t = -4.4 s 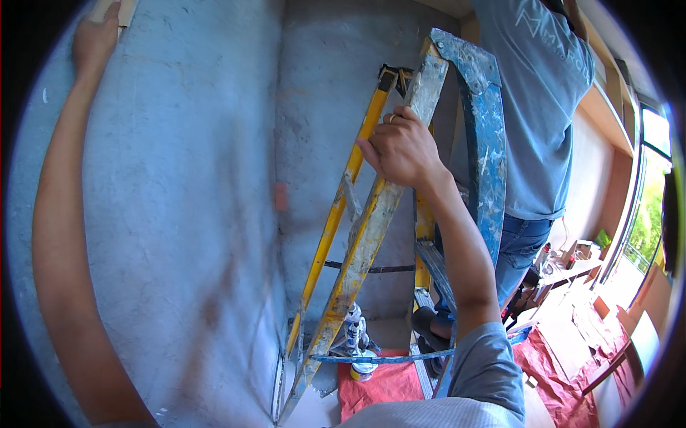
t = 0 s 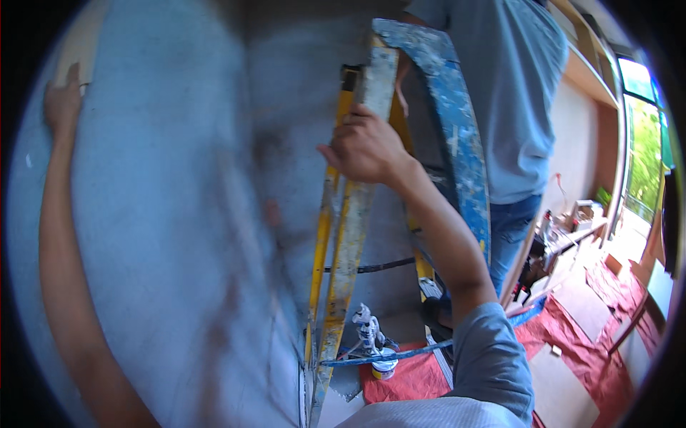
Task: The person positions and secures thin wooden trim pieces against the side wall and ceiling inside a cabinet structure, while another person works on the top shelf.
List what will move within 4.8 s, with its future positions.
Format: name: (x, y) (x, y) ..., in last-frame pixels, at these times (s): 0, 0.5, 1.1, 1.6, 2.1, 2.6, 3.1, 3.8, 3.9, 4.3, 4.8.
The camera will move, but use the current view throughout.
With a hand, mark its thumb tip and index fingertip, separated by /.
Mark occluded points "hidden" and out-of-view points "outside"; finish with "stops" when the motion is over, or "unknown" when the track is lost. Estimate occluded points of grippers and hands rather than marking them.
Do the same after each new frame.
light wooden strip: hidden (79, 46) (86, 50) hidden hidden (83, 52) (78, 64) (98, 68) (96, 68) (78, 71) (71, 68)
right hand: (316, 150)/(340, 153) (315, 151)/(342, 156) (327, 145)/(351, 152) (316, 149)/(342, 154) (315, 150)/(341, 154) (201, 141)/(208, 122) (86, 102)/(101, 69) (83, 92)/(106, 39) (79, 93)/(102, 40) (70, 97)/(101, 43) (64, 116)/(94, 58)

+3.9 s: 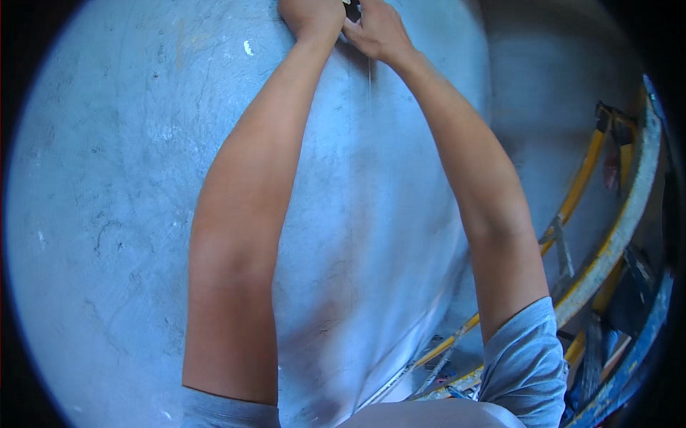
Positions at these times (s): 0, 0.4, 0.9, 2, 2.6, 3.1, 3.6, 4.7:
left hand: outside outside (298, 9)/outside (310, 13)/outside (311, 15)/outside (306, 19)/outside (321, 28)/outside (310, 15)/outside
right hand: (331, 14)/outside (320, 13)/outside (312, 27)/outside (319, 30)/outside (361, 31)/outside (607, 152)/(613, 144) (600, 140)/(619, 158) (589, 146)/(602, 164)

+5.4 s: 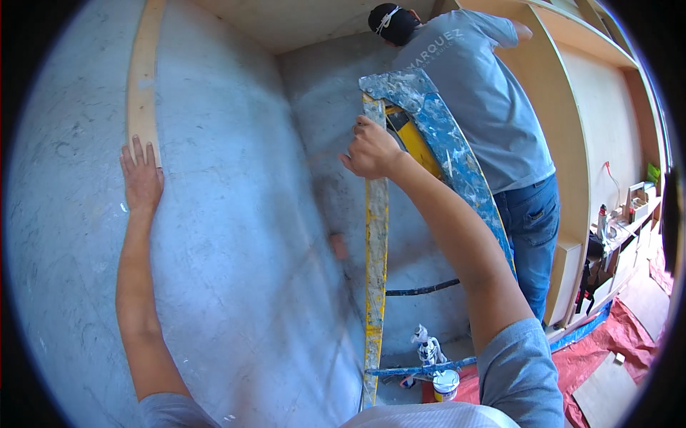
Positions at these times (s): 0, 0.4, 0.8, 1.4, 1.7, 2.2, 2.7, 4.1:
light wooden strip: (143, 75) (140, 79) (141, 89) (145, 75) (143, 86) hidden hidden (141, 92)

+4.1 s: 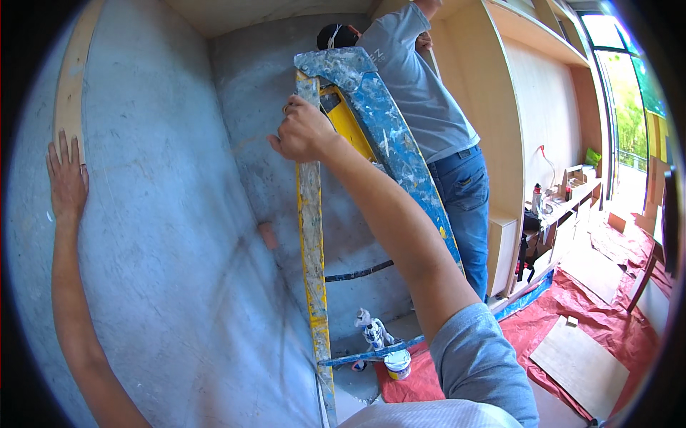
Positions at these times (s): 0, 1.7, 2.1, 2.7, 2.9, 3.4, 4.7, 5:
light wooden strip: (71, 79) hidden (69, 107) (72, 68) hidden hidden (72, 115) (69, 128)

